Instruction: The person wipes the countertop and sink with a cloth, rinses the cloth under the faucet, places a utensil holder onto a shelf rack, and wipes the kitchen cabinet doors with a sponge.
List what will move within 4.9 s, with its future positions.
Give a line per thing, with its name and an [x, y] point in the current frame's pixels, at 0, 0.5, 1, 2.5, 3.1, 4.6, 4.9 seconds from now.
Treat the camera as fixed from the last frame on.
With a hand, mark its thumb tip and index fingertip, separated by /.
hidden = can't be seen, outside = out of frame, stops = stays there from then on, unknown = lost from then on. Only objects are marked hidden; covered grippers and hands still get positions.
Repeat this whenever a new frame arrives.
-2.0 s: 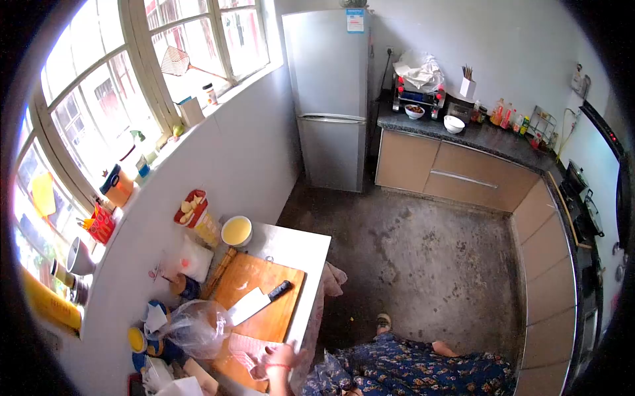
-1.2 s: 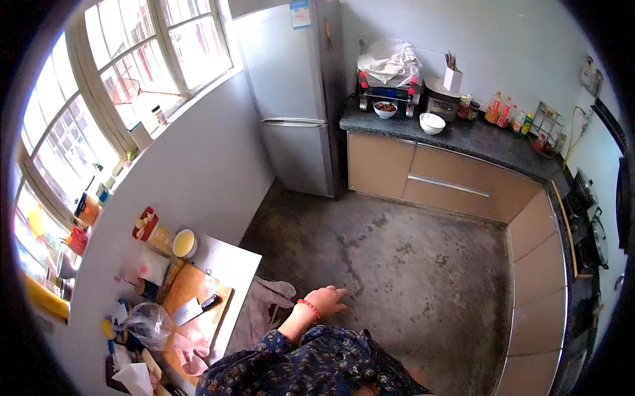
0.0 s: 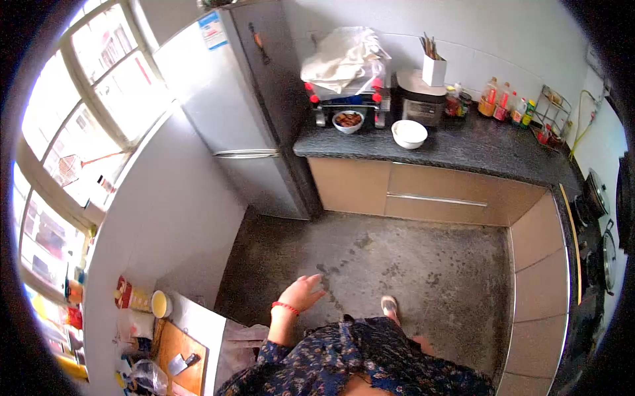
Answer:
left hand: [322, 293]/[317, 275] [358, 264]/[346, 252] [327, 300]/[311, 292] [324, 321]/[307, 316] [348, 281]/[333, 273] [298, 336]/[285, 329] [290, 334]/[276, 327]
right hand: [415, 332]/[414, 338] [440, 280]/[439, 282] [415, 283]/[414, 284] [399, 271]/[401, 273] [433, 276]/[435, 278] [391, 291]/[394, 293] [396, 269]/[399, 269]

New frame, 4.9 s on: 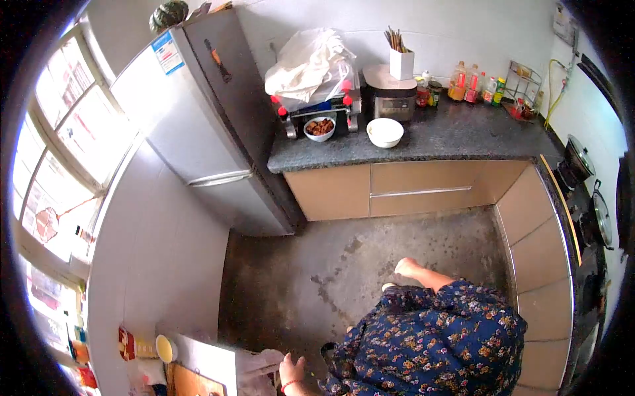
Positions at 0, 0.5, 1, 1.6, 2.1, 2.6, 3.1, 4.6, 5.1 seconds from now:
white utensil holder with chopsticks: [401, 64] [401, 64] [403, 63] [413, 72] [453, 88] [521, 110] [521, 106] [538, 67] [530, 72]
left hand: [304, 359]/[288, 354] [337, 278]/[320, 276] [358, 213]/[342, 210] [405, 101]/[385, 85] [462, 97]/[436, 84] [519, 110]/[504, 99] [518, 106]/[511, 93] [505, 108]/[495, 103] [509, 104]/[498, 101]
right hand: [395, 272]/[398, 271] [412, 97]/[438, 90] [396, 61]/[412, 55] [405, 78]/[427, 65] [448, 104]/[463, 92] [517, 124]/[519, 114] [523, 113]/[528, 103] [540, 66]/[539, 62] [532, 73]/[529, 69]

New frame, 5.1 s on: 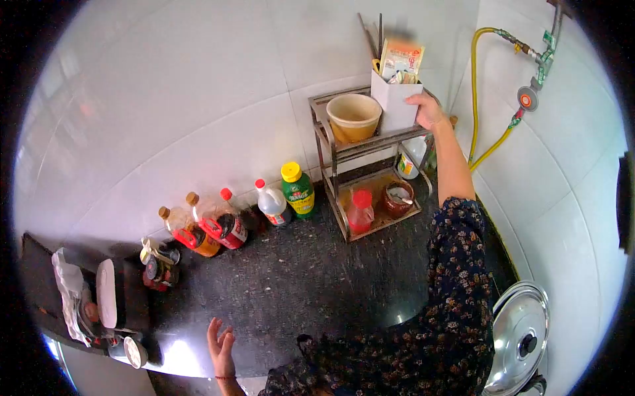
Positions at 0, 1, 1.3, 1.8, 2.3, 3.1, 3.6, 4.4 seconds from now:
white utensil holder with chopsticks: [396, 101] [370, 137] stops
left hand: [230, 335]/[214, 319] [257, 378]/[248, 368] outside outside unknown
right hand: [407, 99]/[400, 82] [302, 341]/[298, 338] [239, 367]/[233, 364] outside outside outside outside unknown

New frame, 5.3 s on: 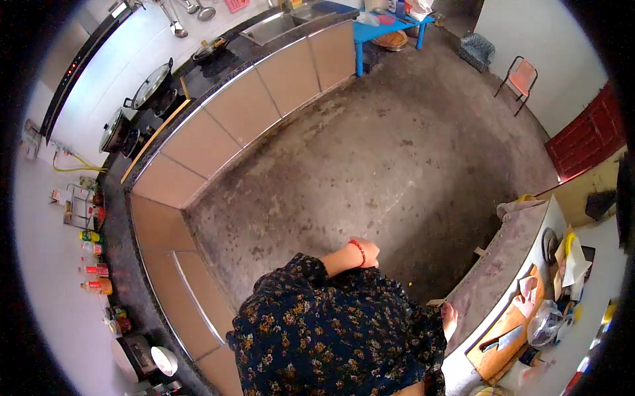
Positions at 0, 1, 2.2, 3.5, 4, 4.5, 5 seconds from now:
left hand: [375, 264]/[370, 256] [394, 279]/[390, 270] [301, 241]/[299, 239] [299, 235]/[292, 232] [306, 239]/[302, 235] [330, 223]/[321, 222] [301, 156]/[297, 156]
right hand: [441, 310]/[445, 303] [433, 314]/[438, 307] [394, 228]/[393, 221] [343, 189]/[339, 185] [354, 192]/[350, 188] [375, 178]/[374, 174] [356, 134]/[356, 130]

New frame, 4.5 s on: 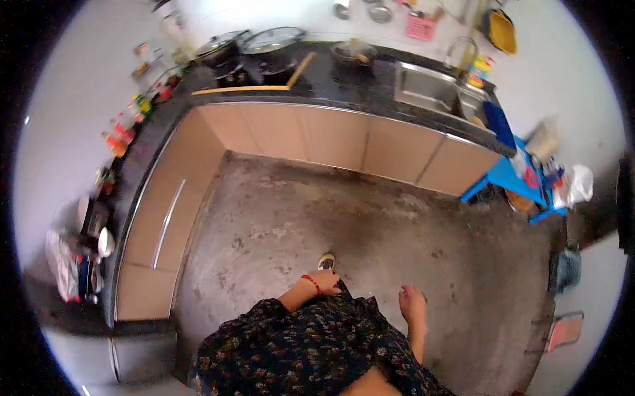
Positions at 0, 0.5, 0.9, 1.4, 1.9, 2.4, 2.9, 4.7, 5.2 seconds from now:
yellow sponge with steel scourer: [477, 122] [477, 122] [477, 122] [477, 122] [470, 126] [478, 78] [495, 86] hidden hidden
left hand: [338, 292]/[333, 282] [369, 219]/[366, 213] [369, 153]/[364, 150] [391, 144]/[382, 143] [405, 133]/[394, 131] [398, 122]/[389, 120] [390, 123]/[380, 120] [420, 118]/[414, 123] [382, 153]/[376, 159]
right hand: [402, 294]/[404, 288] [423, 245]/[426, 241] [442, 173]/[442, 173] [484, 117]/[486, 115] [473, 126]/[475, 121] [483, 80]/[476, 77] [495, 83]/[493, 83] [478, 77]/[479, 74] [427, 87]/[425, 88]

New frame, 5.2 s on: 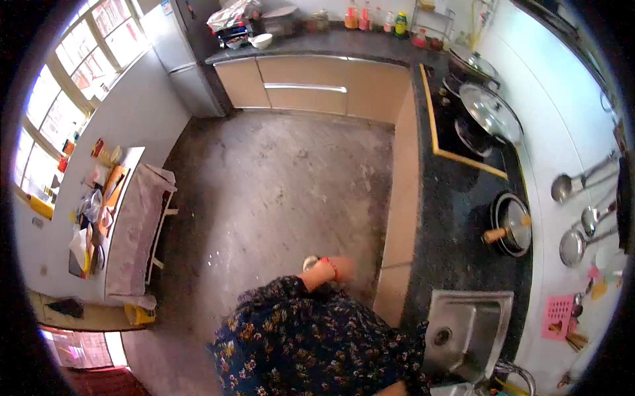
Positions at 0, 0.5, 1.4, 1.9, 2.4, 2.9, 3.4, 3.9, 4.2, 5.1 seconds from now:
yellow sponge with steel scourer: hidden [471, 255] [426, 120] [396, 96] [383, 92] [342, 66] [364, 66] [401, 78] [353, 82] [402, 71]
left hand: [351, 273]/[347, 269] [289, 210]/[288, 206] [303, 159]/[295, 164] [327, 101]/[328, 103] [331, 131]/[333, 133] [336, 56]/[334, 47] [332, 54]/[333, 49] stops
right hand: [466, 336]/[468, 334] [484, 251]/[478, 243] [432, 113]/[429, 114] [404, 91]/[401, 92] [387, 87]/[387, 89] [347, 65]/[348, 62] [365, 66]/[367, 65] [396, 74]/[404, 76] [358, 81]/[358, 77] [397, 71]/[404, 70]

